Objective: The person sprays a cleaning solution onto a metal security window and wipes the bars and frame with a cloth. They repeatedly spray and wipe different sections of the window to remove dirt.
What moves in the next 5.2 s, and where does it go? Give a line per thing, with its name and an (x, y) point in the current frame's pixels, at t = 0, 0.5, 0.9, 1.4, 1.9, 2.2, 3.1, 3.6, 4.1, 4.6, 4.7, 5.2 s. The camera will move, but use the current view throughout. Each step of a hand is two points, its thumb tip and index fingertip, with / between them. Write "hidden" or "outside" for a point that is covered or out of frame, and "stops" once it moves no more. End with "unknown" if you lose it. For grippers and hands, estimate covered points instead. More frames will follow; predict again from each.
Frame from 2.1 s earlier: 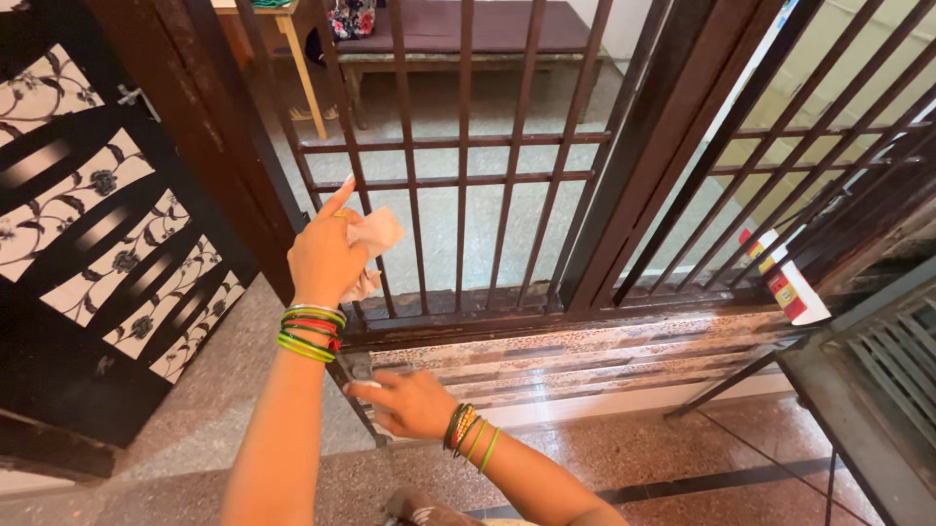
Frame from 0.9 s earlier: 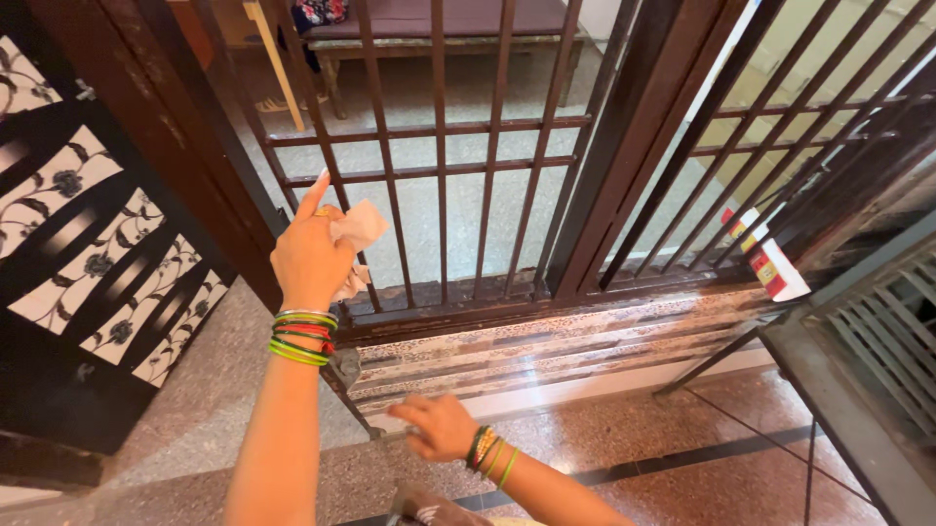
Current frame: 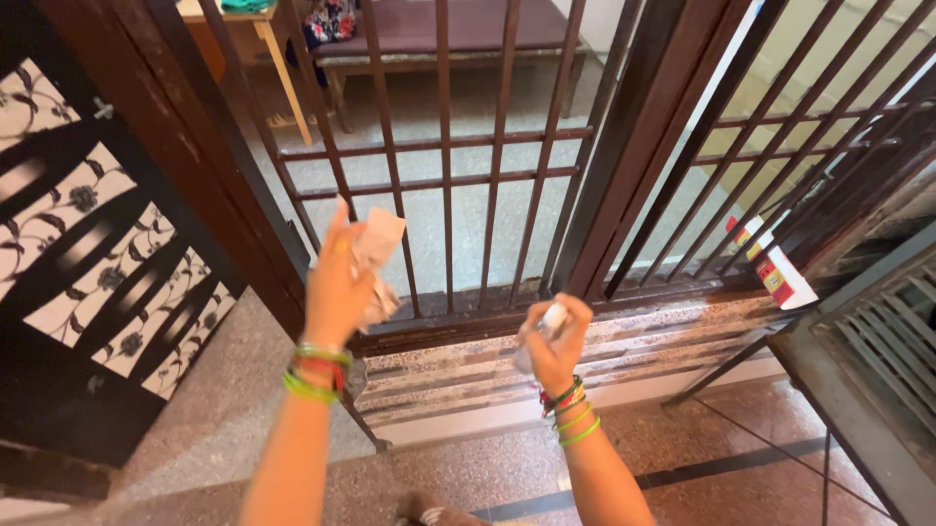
white wiping cloth: (376, 260) (396, 303) (411, 336) (570, 180) (513, 243) (502, 296) (557, 224) (548, 304) (639, 69) (561, 275) (553, 300) (596, 199)
clear spray bottle with white nozzle: (538, 338) (435, 358) (387, 361) (317, 247) (308, 199) (306, 194) (314, 192) (303, 194) (304, 196) (307, 200) (303, 193) (305, 192)
left hand: (365, 269)/(365, 235) (442, 387)/(441, 331) (393, 369)/(401, 337) (342, 257)/(315, 218) (330, 200)/(320, 190) (327, 195)/(316, 187) (333, 192)/(321, 187) (326, 192)/(317, 190) stops
right hand: (529, 329)/(559, 299) (442, 362)/(459, 306) (424, 378)/(422, 346) (567, 199)/(588, 185) (510, 256)/(532, 230) (511, 304)/(528, 280) (556, 234)/(574, 211) (557, 305)/(563, 291) (630, 121)/(640, 70) (550, 293)/(557, 275) (553, 328)/(550, 301) (611, 230)/(616, 197)

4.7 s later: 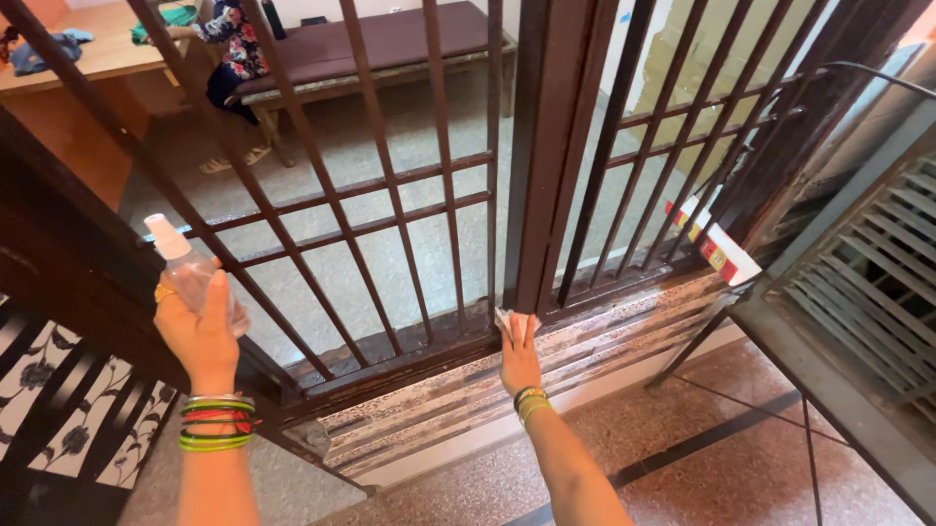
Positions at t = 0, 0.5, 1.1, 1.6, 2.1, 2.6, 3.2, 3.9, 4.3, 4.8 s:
white wiping cloth: (505, 317) (517, 221) (492, 325) (451, 210) (459, 327) (409, 231) (413, 333) (396, 350) (486, 305) (470, 324)
right hand: (510, 345)/(502, 319) (539, 249)/(535, 218) (495, 328)/(496, 311) (449, 215)/(455, 208) (463, 319)/(461, 322) (407, 236)/(408, 237) (412, 328)/(417, 308) (402, 343)/(402, 348) (486, 336)/(486, 316) (476, 337)/(471, 315)

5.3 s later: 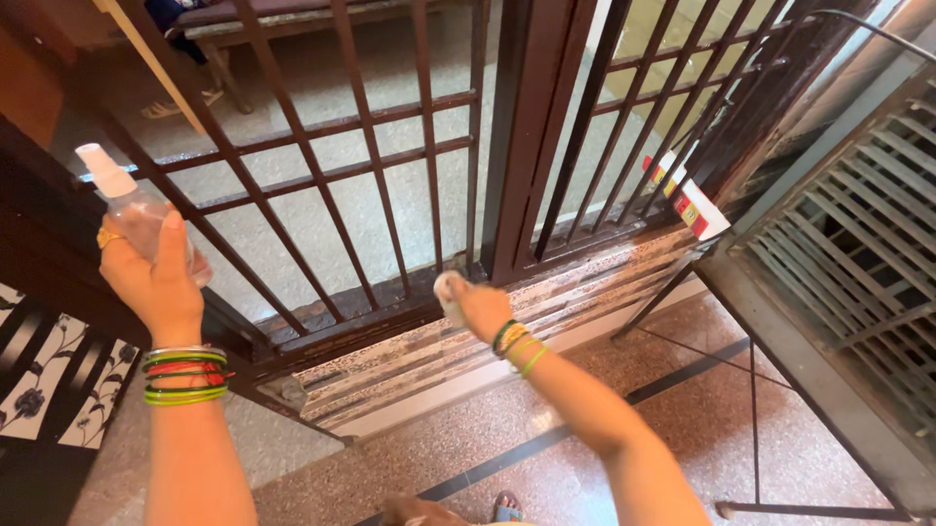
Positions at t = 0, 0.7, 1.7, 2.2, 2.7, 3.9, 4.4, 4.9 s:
white wiping cloth: (448, 292) (513, 150) (496, 215) (462, 231) (467, 278) (399, 175) (394, 298) (352, 267)
clear spray bottle with white nozzle: (142, 218) (147, 224) (143, 222) (140, 238) (136, 224) (162, 213) stops
left hand: (172, 221)/(166, 223) (175, 223)/(162, 224) (170, 226)/(161, 231) (164, 227)/(151, 243) (164, 219)/(149, 222) (196, 215)/(170, 216) stops
right hand: (456, 287)/(449, 273) (490, 190)/(488, 166) (501, 224)/(507, 198) (459, 238)/(462, 222) (468, 289)/(468, 262) (393, 186)/(406, 173) (395, 291)/(401, 275) (348, 258)/(351, 252)

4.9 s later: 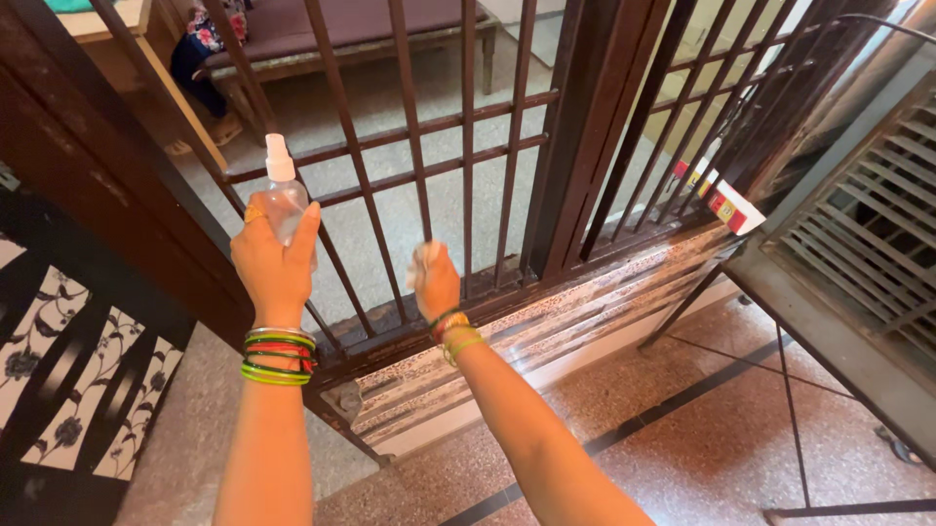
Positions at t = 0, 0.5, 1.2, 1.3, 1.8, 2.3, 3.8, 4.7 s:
white wiping cloth: (423, 263) (392, 244) (364, 291) (354, 247) (348, 334) (320, 258) (402, 309) (405, 332)
right hand: (420, 255)/(421, 249) (383, 257)/(401, 237) (365, 301)/(371, 275) (354, 257)/(355, 239) (357, 312)/(358, 298) (318, 269)/(323, 266) (397, 335)/(384, 310) (399, 348)/(387, 326)

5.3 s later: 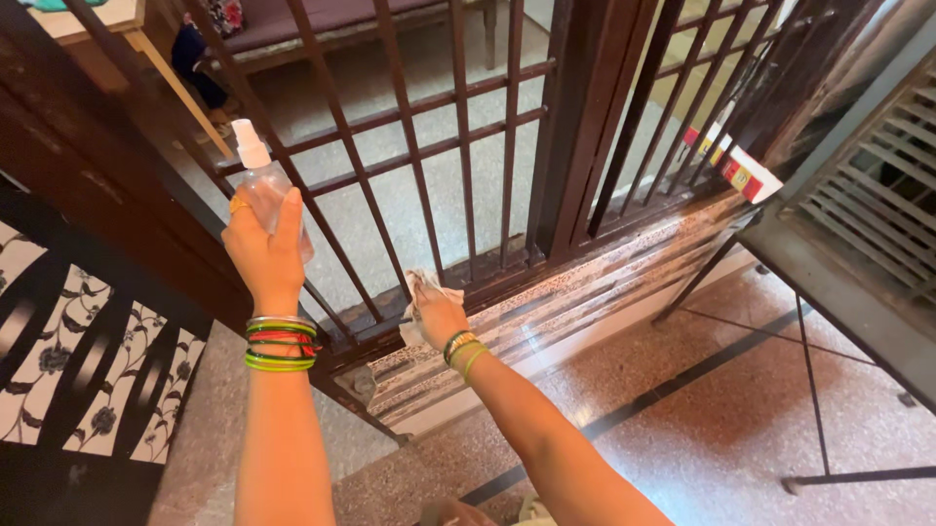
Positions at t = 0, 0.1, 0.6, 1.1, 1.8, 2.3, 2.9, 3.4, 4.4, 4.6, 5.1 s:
white wiping cloth: (424, 297) (423, 291) (427, 288) (459, 275) (462, 290) (483, 263) (494, 288) (497, 250) (514, 108) (512, 177) (525, 280)
clear spray bottle with white nozzle: (269, 191) (265, 187) (258, 181) (263, 185) (260, 184) (249, 187) (234, 187) (228, 198) (230, 188) stops
left hand: (294, 191)/(271, 186) (291, 190)/(269, 185) (286, 186)/(266, 185) (290, 186)/(266, 183) (286, 184)/(264, 180) (277, 186)/(265, 188) (259, 185)/(255, 194) (251, 196)/(243, 201) (253, 185)/(250, 194) (253, 189)/(248, 197) (257, 192)/(252, 203)
right hand: (421, 306)/(412, 284) (420, 303)/(413, 282) (426, 314)/(415, 298) (446, 289)/(440, 265) (467, 307)/(456, 285) (483, 277)/(473, 256) (509, 286)/(497, 259) (493, 270)/(492, 265) (526, 123)/(540, 69) (514, 183)/(527, 148) (535, 275)/(539, 248)

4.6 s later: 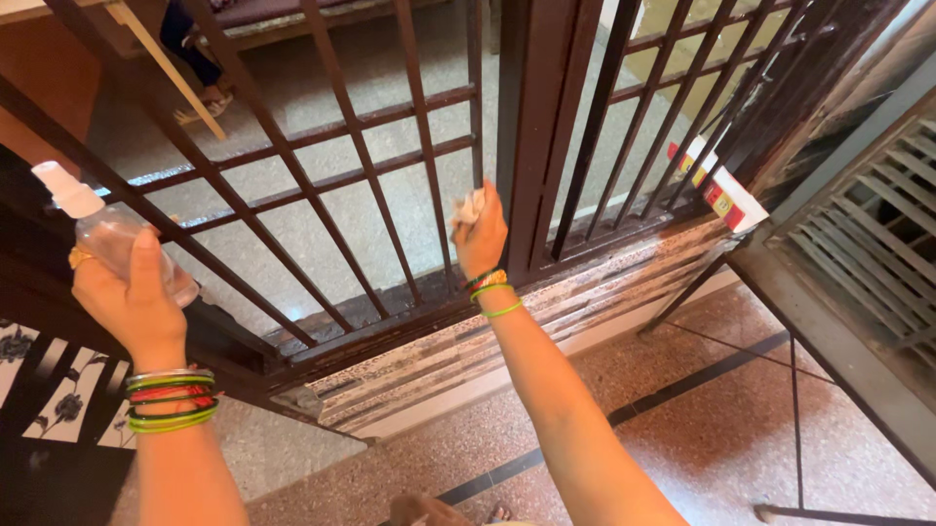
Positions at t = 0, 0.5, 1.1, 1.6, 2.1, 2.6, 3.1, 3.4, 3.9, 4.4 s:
white wiping cloth: (468, 209) (485, 313) (489, 288) (484, 295) (485, 292) (485, 293) (480, 275) (486, 278) (487, 299) (467, 286)
right hand: (471, 215)/(485, 179) (497, 308)/(502, 280) (492, 298)/(487, 263) (487, 297)/(489, 270) (500, 310)/(503, 278) (486, 305)/(488, 271) (493, 284)/(484, 264) (489, 298)/(488, 267) (503, 326)/(488, 297) (475, 302)/(468, 269)

